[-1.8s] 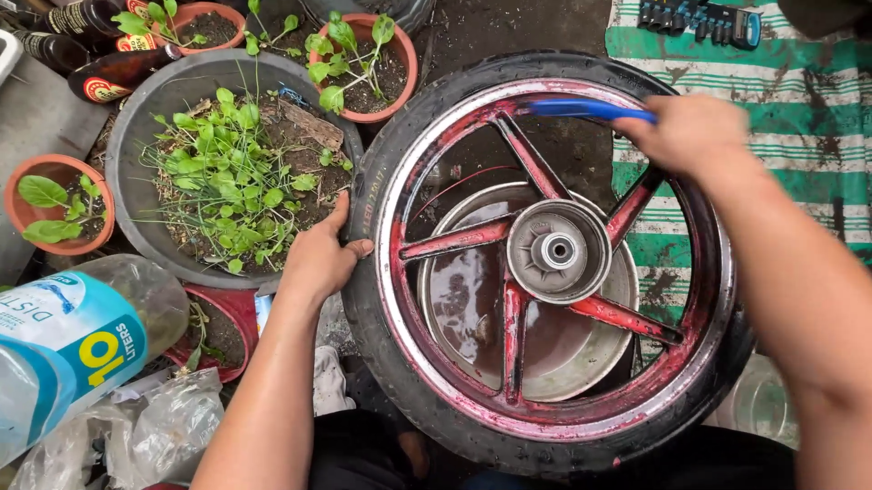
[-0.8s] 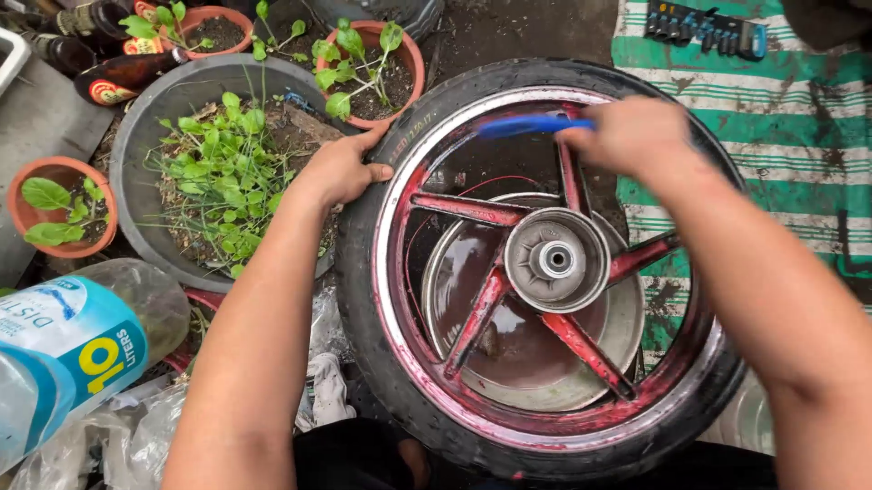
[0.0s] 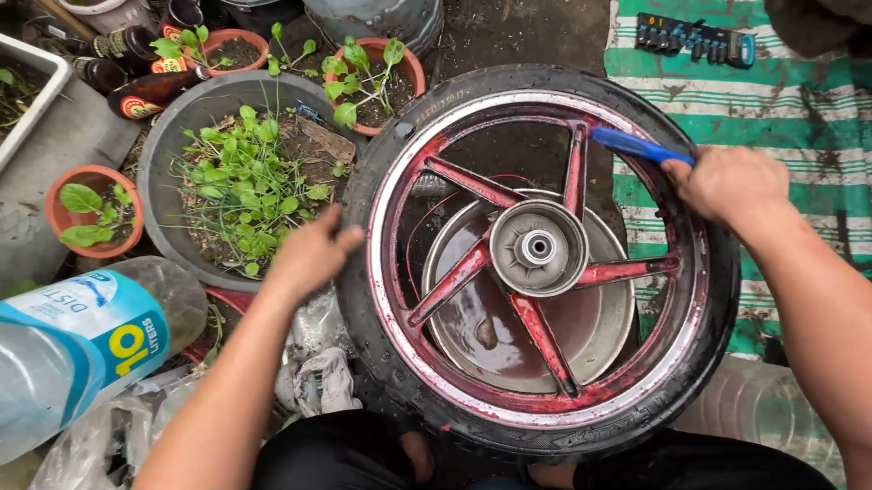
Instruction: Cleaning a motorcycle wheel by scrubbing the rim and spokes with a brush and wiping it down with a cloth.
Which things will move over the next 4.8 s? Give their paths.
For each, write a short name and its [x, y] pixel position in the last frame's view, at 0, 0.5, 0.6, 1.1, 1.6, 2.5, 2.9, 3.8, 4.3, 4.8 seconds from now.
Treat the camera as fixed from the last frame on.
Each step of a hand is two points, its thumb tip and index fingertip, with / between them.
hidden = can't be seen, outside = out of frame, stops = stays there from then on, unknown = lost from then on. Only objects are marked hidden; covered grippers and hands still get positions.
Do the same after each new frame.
blue scrub brush: [643, 150] [624, 140] [658, 166] [550, 122] [535, 127] [498, 136] [577, 121] [641, 145] [596, 127] [535, 125]
left hand: [364, 229]/[340, 203] [366, 200]/[335, 186] [368, 226]/[334, 210] [355, 235]/[336, 204] [372, 217]/[360, 190] [375, 216]/[362, 193] [378, 213]/[357, 183] stops
right hand: [665, 157]/[698, 167] [639, 153]/[674, 173] [675, 179]/[709, 199] [563, 132]/[599, 141] [557, 132]/[582, 136] [519, 136]/[545, 136] [587, 124]/[629, 143] [651, 149]/[701, 175] [607, 135]/[652, 167] [553, 125]/[585, 134]

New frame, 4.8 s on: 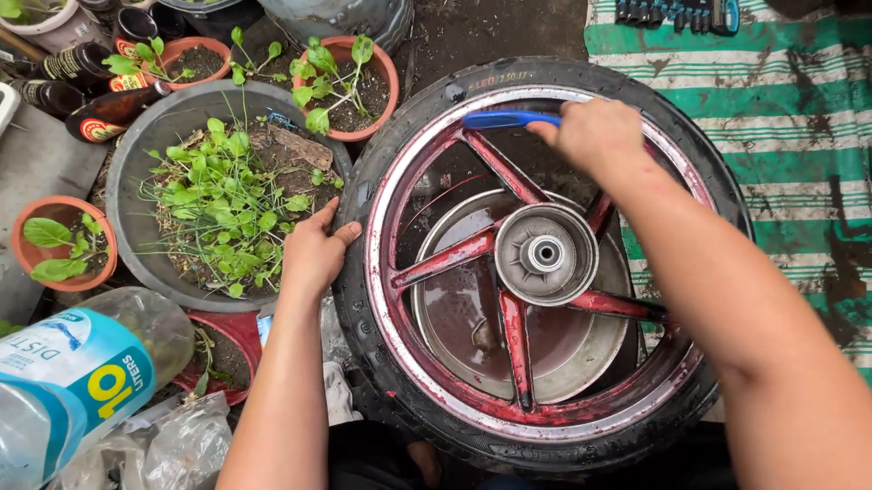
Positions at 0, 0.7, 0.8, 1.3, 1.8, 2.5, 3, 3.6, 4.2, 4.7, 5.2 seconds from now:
blue scrub brush: [516, 120] [585, 112] [559, 110] [671, 254] [551, 320] hidden hidden [547, 335] [566, 347] [568, 324] [599, 357]
left hand: [355, 225]/[338, 203] [362, 226]/[337, 198] [362, 222]/[336, 197] [379, 227]/[342, 194] [466, 310]/[462, 302] [471, 294]/[468, 300] [464, 314]/[469, 297] [385, 281]/[370, 256] [370, 321]/[339, 319] [386, 347]/[346, 334] [366, 328]/[348, 334]
right hand: [535, 120]/[569, 124] [596, 115]/[649, 127] [566, 111]/[621, 124] [712, 307]/[697, 267] [574, 343]/[580, 330] [562, 346]/[562, 353] [570, 346]/[569, 347] [560, 353]/[563, 345] [590, 364]/[593, 359] [615, 356]/[608, 345] [657, 377]/[650, 367]

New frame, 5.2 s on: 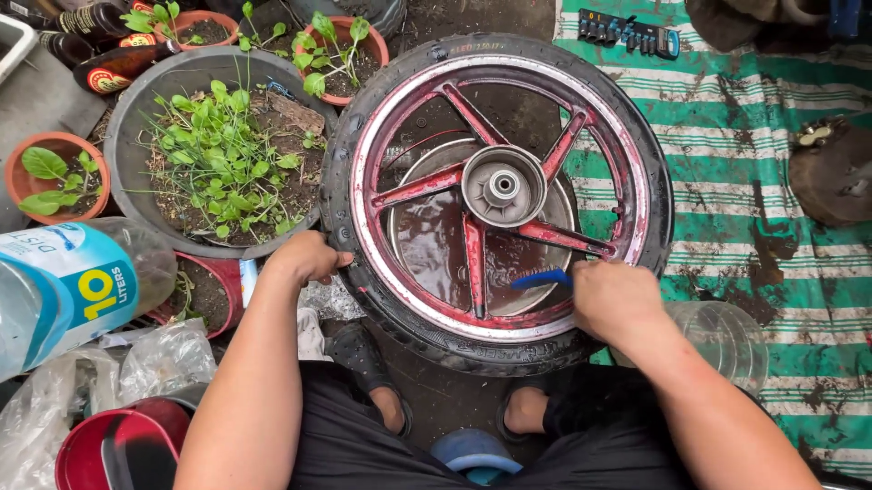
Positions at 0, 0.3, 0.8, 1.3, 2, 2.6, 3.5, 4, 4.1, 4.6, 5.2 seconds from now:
blue scrub brush: [545, 278] [626, 222] [604, 120] [597, 110] [508, 70] [489, 78] [584, 96] [579, 94] [561, 87] [572, 92] [537, 88]
left hand: [345, 256]/[327, 264] [350, 250]/[320, 258] [363, 245]/[324, 235] [340, 200]/[314, 159] [340, 172]/[328, 132] [344, 150]/[339, 109] [345, 162]/[326, 120] [348, 154]/[333, 112] [350, 153]/[335, 111] [352, 150]/[337, 109] [354, 159]/[340, 123]
right hand: [590, 289]/[586, 287] [675, 251]/[672, 246] [628, 144]/[628, 128] [617, 119]/[637, 131] [523, 70]/[557, 80] [504, 80]/[534, 86] [599, 98]/[629, 116] [595, 95]/[629, 114] [574, 89]/[609, 107] [584, 90]/[621, 111] [548, 92]/[582, 111]

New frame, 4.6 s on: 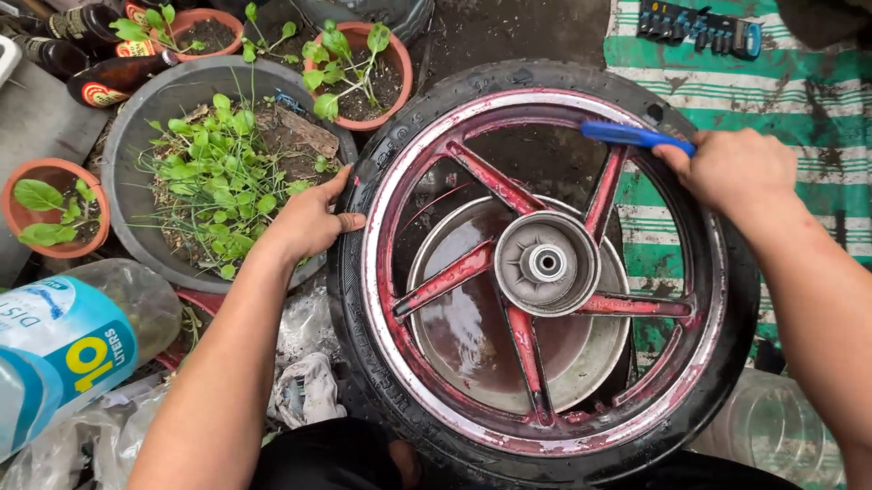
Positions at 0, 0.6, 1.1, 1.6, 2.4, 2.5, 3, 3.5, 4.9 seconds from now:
red five-spoke motorcycle wheel with tire: [545, 269] [546, 271] [545, 269] [547, 268] [547, 272] [547, 272] [551, 272] [550, 287] [547, 263]
blue scrub brush: [639, 137] [593, 129] [592, 125] [610, 126] [525, 139] [607, 130] [493, 138] [437, 168] [590, 399]
left hand: [365, 219]/[349, 163] [369, 221]/[353, 172] [369, 217]/[353, 168] [370, 217]/[355, 161] [375, 204]/[363, 154] [376, 201]/[365, 152] [378, 198]/[367, 150] [368, 317]/[321, 295] [449, 306]/[451, 287]
right hand: [657, 140]/[700, 163] [608, 139]/[648, 158] [608, 132]/[651, 148] [623, 132]/[673, 154] [544, 144]/[572, 144] [626, 144]/[642, 150] [511, 150]/[531, 160] [459, 177]/[481, 176] [647, 450]/[641, 415]

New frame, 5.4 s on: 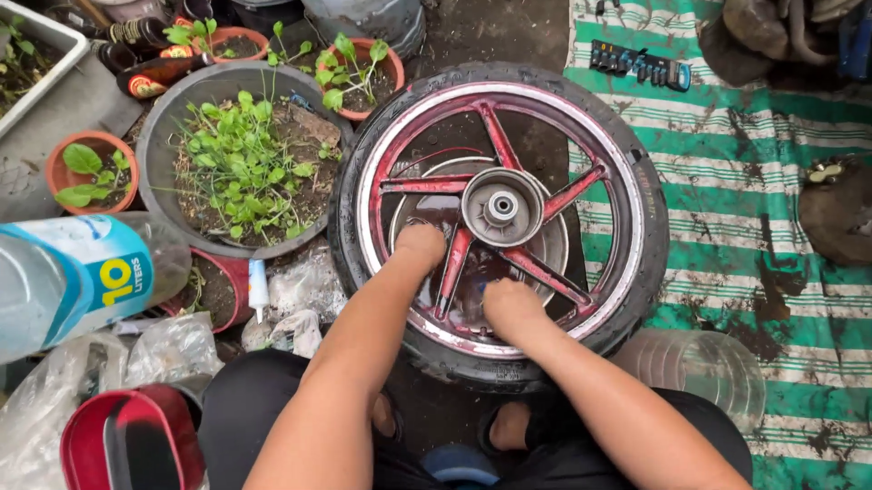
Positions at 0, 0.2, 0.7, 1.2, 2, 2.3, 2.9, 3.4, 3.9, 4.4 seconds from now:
red five-spoke motorcycle wheel with tire: [501, 216] [501, 216] [501, 216] [506, 212] [499, 213] [496, 216] [503, 226] [504, 232] stops
blue scrub brush: [482, 287] [478, 282] [480, 300] [506, 285] [489, 311] [524, 285] [595, 138] [585, 132] [589, 133] [579, 125]
left hand: [433, 243]/[431, 248] [435, 248]/[434, 253] [415, 223]/[418, 193] [415, 316]/[346, 315] [370, 265]/[328, 225] [360, 234]/[326, 192] [349, 179]/[322, 178] stops
right hand: [495, 297]/[499, 305] [489, 298]/[492, 307] [491, 304]/[496, 305] [529, 293]/[532, 297] [511, 321]/[513, 327] [560, 324]/[558, 295] [614, 149]/[635, 161] [601, 138]/[621, 151] [603, 136]/[627, 157] [592, 127]/[621, 145]

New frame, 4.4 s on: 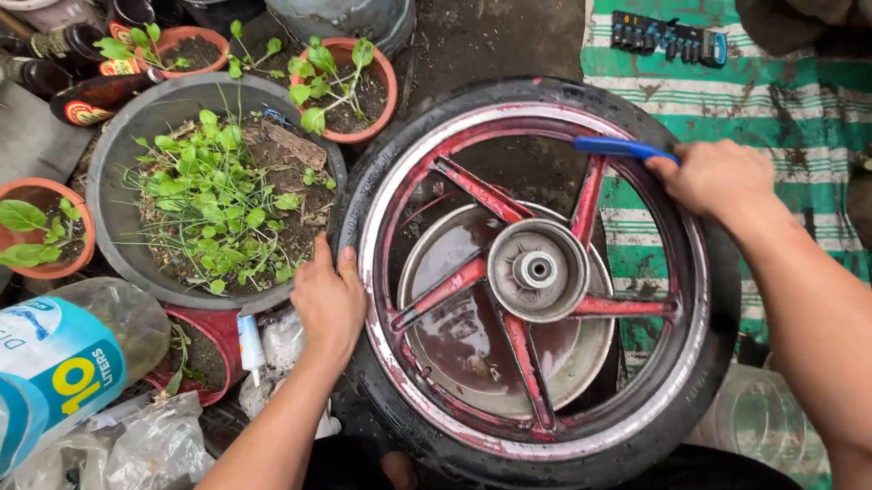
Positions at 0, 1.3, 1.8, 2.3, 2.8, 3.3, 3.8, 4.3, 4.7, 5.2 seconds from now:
blue scrub brush: [627, 148] [464, 158] [474, 152] [521, 139] [513, 137] [483, 143] [502, 130] [488, 139] [522, 132] [591, 215]
left hand: [346, 248]/[316, 234] [354, 243]/[332, 231] [353, 234]/[329, 220] [372, 191]/[357, 176] [378, 177]/[366, 160] [373, 173]/[366, 155] [374, 171]/[368, 154] [374, 172]/[368, 155] [372, 169]/[365, 150] [393, 172]/[375, 154]
right hand: [647, 155]/[680, 172] [480, 155]/[505, 154] [480, 152]/[512, 139] [537, 142]/[568, 154] [526, 135]/[563, 150] [494, 142]/[530, 148] [510, 130]/[560, 139] [494, 141]/[546, 143] [527, 129]/[591, 144] [642, 275]/[621, 238]

